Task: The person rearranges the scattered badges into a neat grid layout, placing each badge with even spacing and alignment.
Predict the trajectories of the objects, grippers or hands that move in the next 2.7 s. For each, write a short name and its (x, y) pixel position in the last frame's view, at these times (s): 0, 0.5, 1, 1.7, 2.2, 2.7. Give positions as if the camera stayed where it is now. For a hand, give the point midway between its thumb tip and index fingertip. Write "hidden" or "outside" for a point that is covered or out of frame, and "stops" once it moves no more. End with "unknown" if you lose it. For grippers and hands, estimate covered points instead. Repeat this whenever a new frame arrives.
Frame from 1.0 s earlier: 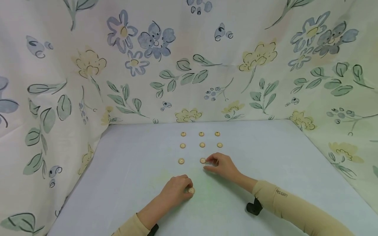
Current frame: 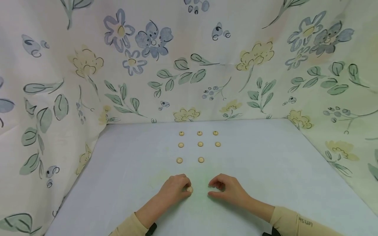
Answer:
small round yellow badge: (190, 189) (189, 189) (198, 180) (220, 162) (221, 158) (221, 158)
left hand: (189, 191) (188, 190) (196, 182) (218, 164) (218, 160) (218, 161)

